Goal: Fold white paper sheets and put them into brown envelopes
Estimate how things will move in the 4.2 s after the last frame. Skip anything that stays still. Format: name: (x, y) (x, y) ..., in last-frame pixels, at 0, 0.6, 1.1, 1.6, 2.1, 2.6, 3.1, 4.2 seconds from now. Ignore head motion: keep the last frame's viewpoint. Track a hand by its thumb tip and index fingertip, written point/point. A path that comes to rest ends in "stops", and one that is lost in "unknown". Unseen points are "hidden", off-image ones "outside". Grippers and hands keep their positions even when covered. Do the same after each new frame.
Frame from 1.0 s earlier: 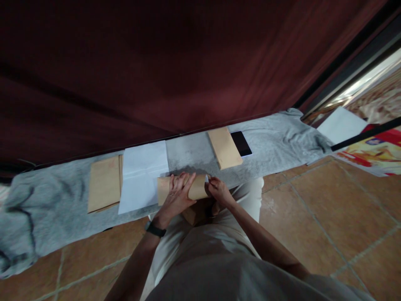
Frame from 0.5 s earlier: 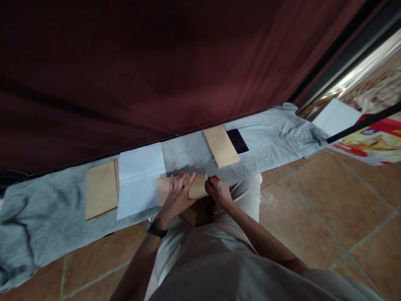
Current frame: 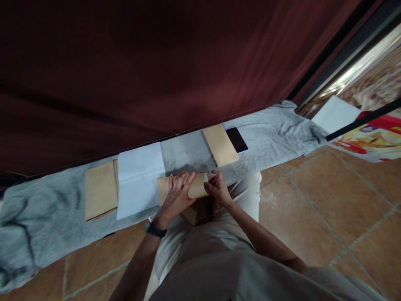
brown envelope: (183, 188) (185, 186) (188, 172) (185, 172) (183, 169) (187, 167) (186, 168) (180, 170)
left hand: (193, 197)/(193, 173) (194, 197)/(195, 174) (188, 194)/(173, 181) (197, 192)/(194, 191) (192, 186)/(190, 183) (196, 186)/(190, 180) (194, 189)/(184, 179) (181, 193)/(177, 183)
right hand: (206, 183)/(209, 176) (206, 183)/(209, 187) (207, 177)/(208, 179) (204, 185)/(204, 184) (200, 181)/(201, 181) (199, 181)/(200, 180) (197, 183)/(198, 182) (198, 193)/(193, 189)

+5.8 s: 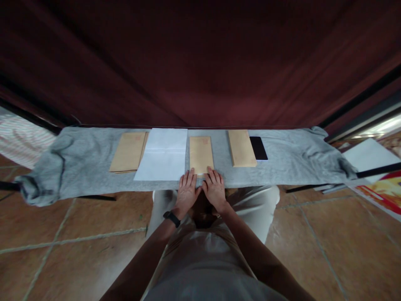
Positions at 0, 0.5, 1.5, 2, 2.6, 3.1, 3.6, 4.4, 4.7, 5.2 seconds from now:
left hand: (199, 187)/(198, 175) (197, 187)/(197, 175) (198, 188)/(200, 177) (197, 189)/(199, 178) (198, 189)/(199, 176) (201, 185)/(205, 176) (201, 180)/(206, 177) (203, 177)/(206, 176) (201, 175)/(204, 174) (201, 177)/(203, 174)
right hand: (204, 183)/(203, 175) (204, 183)/(203, 175) (204, 185)/(203, 176) (205, 185)/(203, 177) (205, 184)/(203, 175) (207, 180)/(203, 174) (210, 177)/(205, 175) (216, 173)/(213, 174) (214, 174)/(211, 175) (212, 171)/(208, 169)

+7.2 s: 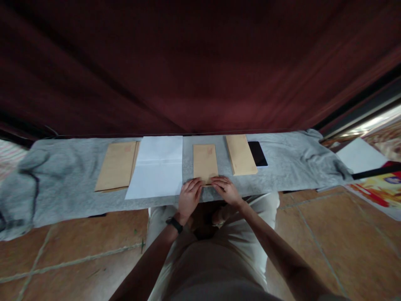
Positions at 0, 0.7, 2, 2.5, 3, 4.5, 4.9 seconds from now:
brown envelope: (205, 163) (205, 164) (206, 164) (205, 163) (205, 162) (208, 157) (208, 155)
left hand: (201, 188)/(204, 183) (201, 185)/(203, 183) (203, 201)/(208, 187) (202, 190)/(204, 188) (201, 187)/(204, 185) (212, 182)/(214, 171) (225, 162)/(224, 154)
right hand: (213, 186)/(209, 185) (212, 184)/(211, 184) (203, 199)/(204, 184) (216, 187)/(216, 179) (215, 181)/(216, 183) (210, 188)/(210, 175) (208, 187)/(209, 175)

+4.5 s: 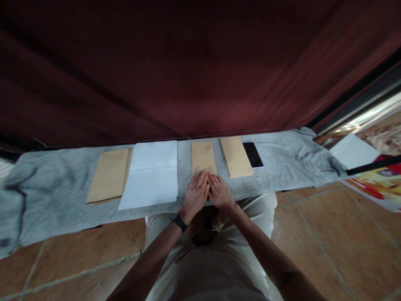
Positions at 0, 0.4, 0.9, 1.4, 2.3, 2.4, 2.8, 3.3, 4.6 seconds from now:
left hand: (208, 186)/(209, 175) (220, 165)/(219, 157) (215, 154)/(210, 145) (209, 157)/(206, 148) (206, 189)/(206, 177) (206, 194)/(206, 181) (207, 195)/(205, 182) (199, 192)/(197, 182) (200, 179)/(198, 172)
right hand: (206, 193)/(205, 179) (204, 192)/(204, 179) (205, 191)/(205, 176) (205, 191)/(206, 176) (206, 191)/(205, 177) (206, 191)/(205, 177) (208, 191)/(206, 179) (211, 191)/(214, 178) (208, 188)/(209, 176)

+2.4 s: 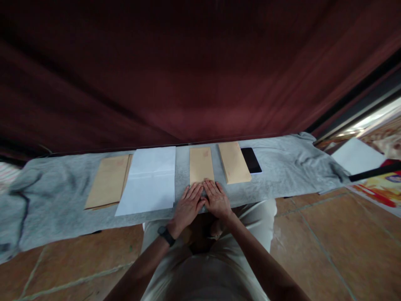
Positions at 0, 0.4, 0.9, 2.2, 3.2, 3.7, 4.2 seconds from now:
left hand: (203, 201)/(204, 187) (204, 202)/(203, 188) (196, 198)/(195, 188) (197, 185)/(196, 178) (204, 195)/(208, 186) (199, 197)/(206, 191) (196, 199)/(202, 197)
right hand: (203, 197)/(203, 183) (205, 197)/(203, 186) (208, 198)/(212, 185) (206, 194)/(206, 182) (208, 195)/(205, 196) (214, 192)/(209, 184) (208, 197)/(202, 189)

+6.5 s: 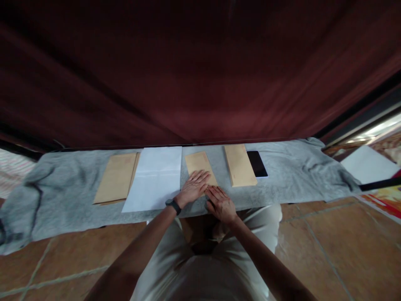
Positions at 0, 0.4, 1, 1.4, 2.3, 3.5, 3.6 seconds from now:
left hand: (207, 185)/(211, 177) (207, 201)/(208, 187) (206, 210)/(205, 195) stops
right hand: (208, 203)/(204, 191) (209, 202)/(205, 191) (213, 201)/(211, 190) (212, 202)/(211, 192) (208, 204)/(205, 194) (218, 188)/(218, 186) (217, 187)/(218, 185)

